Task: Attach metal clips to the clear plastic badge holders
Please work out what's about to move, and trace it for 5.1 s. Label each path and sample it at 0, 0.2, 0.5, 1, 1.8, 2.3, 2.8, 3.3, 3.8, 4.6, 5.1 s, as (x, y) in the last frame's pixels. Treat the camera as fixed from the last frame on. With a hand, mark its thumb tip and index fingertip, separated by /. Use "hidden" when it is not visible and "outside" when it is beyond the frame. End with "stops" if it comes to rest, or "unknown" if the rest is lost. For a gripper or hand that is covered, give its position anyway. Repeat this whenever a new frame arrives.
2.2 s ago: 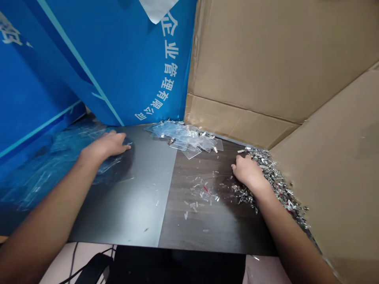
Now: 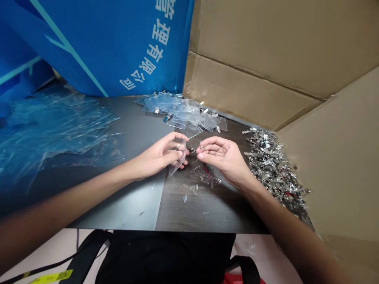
small metal clip: (194, 150) (196, 152) (202, 160) (197, 160) (191, 162) (190, 163) (193, 162) (197, 164) (183, 159) hidden hidden
left hand: (188, 154)/(188, 142) (189, 152)/(183, 142) (189, 153)/(180, 142) (188, 154)/(179, 141) (187, 158)/(180, 143) (188, 160)/(183, 134) (189, 159)/(179, 131) (192, 165)/(183, 136) (177, 146)/(172, 147) (119, 121)/(108, 115) (114, 95)/(113, 100)
right hand: (193, 161)/(199, 147) (196, 153)/(195, 150) (196, 151)/(189, 143) (192, 154)/(193, 153) (182, 166)/(193, 168) (187, 167)/(186, 165) (184, 174)/(185, 164) (190, 167)/(192, 169) (203, 150)/(198, 150) (245, 141)/(239, 138) (245, 128)/(241, 128)

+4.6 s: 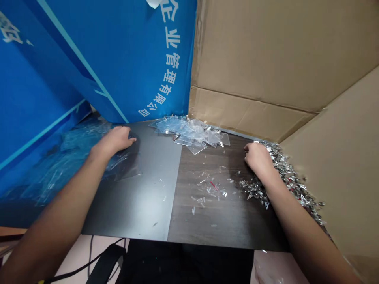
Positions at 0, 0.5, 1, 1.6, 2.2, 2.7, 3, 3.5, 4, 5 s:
clear plastic badge holder: hidden (139, 131) (185, 169) (191, 177) (190, 175) (185, 172) (187, 172) (191, 174) (191, 175) (189, 171)
small metal clip: hidden hidden (204, 174) (205, 170) (211, 167) (202, 171) (201, 171) (201, 176) (196, 174) (198, 178)
left hand: (138, 142)/(130, 138) (136, 123)/(135, 127) (182, 156)/(184, 151) (197, 178)/(197, 152) (194, 172)/(195, 149) (190, 176)/(198, 155) (189, 174)/(194, 160) (193, 175)/(194, 162) (195, 175)/(195, 162) (197, 175)/(196, 153)
right hand: (250, 154)/(244, 151) (246, 142)/(244, 141) (196, 173)/(195, 178) (199, 172)/(196, 174) (210, 154)/(210, 163) (201, 167)/(199, 166) (197, 178)/(197, 168) (194, 174)/(201, 175) (194, 173)/(201, 188) (192, 185)/(193, 188)

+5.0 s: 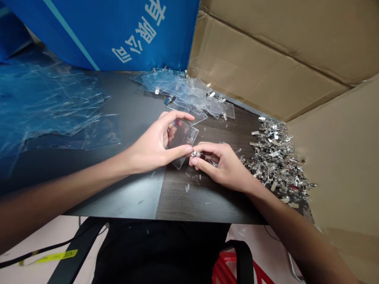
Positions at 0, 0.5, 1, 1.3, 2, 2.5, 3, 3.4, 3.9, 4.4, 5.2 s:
clear plastic badge holder: hidden hidden hidden hidden hidden hidden hidden hidden (149, 100) (192, 145) (183, 141)
small metal clip: hidden hidden hidden hidden hidden hidden (248, 130) (240, 125) (223, 127) (210, 148) (211, 145)
left hand: (195, 150)/(195, 121) (191, 147)/(193, 123) (194, 150)/(195, 125) (186, 133)/(191, 129) (124, 49)/(123, 46) (108, 96)/(93, 89) (99, 97)/(86, 86) (104, 98)/(91, 92) (141, 86)/(145, 92) (196, 145)/(195, 128) (183, 138)/(195, 117)
right hand: (187, 162)/(189, 165) (187, 163)/(186, 162) (194, 154)/(192, 165) (195, 151)/(190, 160) (213, 129)/(204, 134) (243, 131)/(248, 129) (255, 135)/(248, 132) (246, 126)/(240, 125) (222, 131)/(211, 128) (195, 148)/(193, 155) (208, 128)/(198, 144)

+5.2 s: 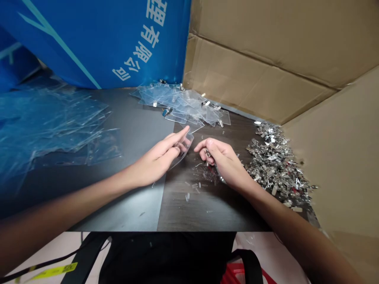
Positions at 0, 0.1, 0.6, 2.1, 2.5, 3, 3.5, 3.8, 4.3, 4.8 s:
clear plastic badge holder: (181, 151) (178, 149) (179, 150) (184, 154) (183, 154) (182, 151) (184, 152) (187, 152) (169, 163) (143, 92)
small metal clip: (208, 154) (206, 156) (198, 152) (197, 158) (195, 159) (197, 160) (197, 159) (198, 156) (182, 167) hidden
left hand: (181, 148)/(192, 128) (180, 149)/(188, 122) (183, 150)/(187, 133) (188, 156)/(185, 136) (191, 157)/(186, 132) (191, 157)/(182, 129) (194, 160)/(184, 132) (194, 162)/(186, 132) (175, 150)/(175, 149) (133, 93)/(132, 82)
right hand: (203, 138)/(196, 153) (201, 140)/(197, 152) (190, 159)/(196, 154) (187, 168)/(192, 156) (187, 169)/(195, 158) (186, 175)/(193, 157) (193, 161)/(193, 159) (197, 160)/(202, 161) (196, 148)/(199, 149) (209, 136)/(207, 139)

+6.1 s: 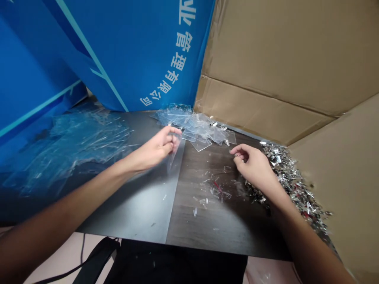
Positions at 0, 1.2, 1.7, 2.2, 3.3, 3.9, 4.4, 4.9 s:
clear plastic badge holder: (174, 150) (191, 172) (183, 171) (195, 174) (192, 168) (193, 169) (189, 177) hidden
small metal clip: (239, 156) (212, 166) (211, 171) (204, 175) (204, 175) (205, 176) (209, 176) hidden
left hand: (177, 147)/(181, 137) (194, 173)/(197, 159) (196, 170)/(196, 161) (200, 172)/(193, 163) (201, 174)/(195, 152) (204, 177)/(196, 154) (190, 165)/(187, 172) (154, 100)/(152, 98)
right hand: (239, 159)/(231, 156) (207, 173)/(207, 162) (203, 176)/(201, 171) (201, 182)/(202, 179) (197, 183)/(200, 174) (202, 179)/(206, 181) (203, 179)/(206, 169) (214, 157)/(212, 156)

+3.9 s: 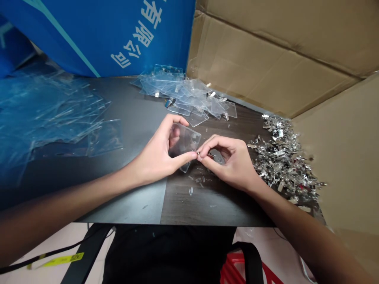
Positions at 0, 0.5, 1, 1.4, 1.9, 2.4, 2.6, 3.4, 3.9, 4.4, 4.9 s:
clear plastic badge holder: (185, 147) (181, 156) hidden hidden hidden hidden hidden hidden hidden hidden hidden
clear plastic badge holder: hidden hidden hidden hidden hidden hidden (100, 133) (107, 131) (182, 154) (191, 145) (184, 151)
small metal clip: hidden hidden hidden hidden hidden hidden hidden (236, 131) (208, 150) (211, 153) (211, 150)
left hand: (198, 155)/(188, 128) (182, 142)/(178, 150) (121, 46)/(124, 50) (108, 109)/(97, 104) (106, 103)/(95, 102) (103, 105)/(89, 102) (107, 117)/(97, 108) (111, 111)/(104, 108) (189, 121)/(180, 128) (198, 144)/(188, 120) (189, 148)/(191, 122)
right hand: (197, 158)/(201, 159) (198, 158)/(201, 146) (210, 132)/(208, 131) (243, 134)/(247, 132) (251, 138)/(243, 134) (247, 134)/(242, 132) (246, 132)/(240, 132) (232, 130)/(227, 127) (193, 151)/(189, 152) (196, 152)/(198, 160) (209, 160)/(203, 148)

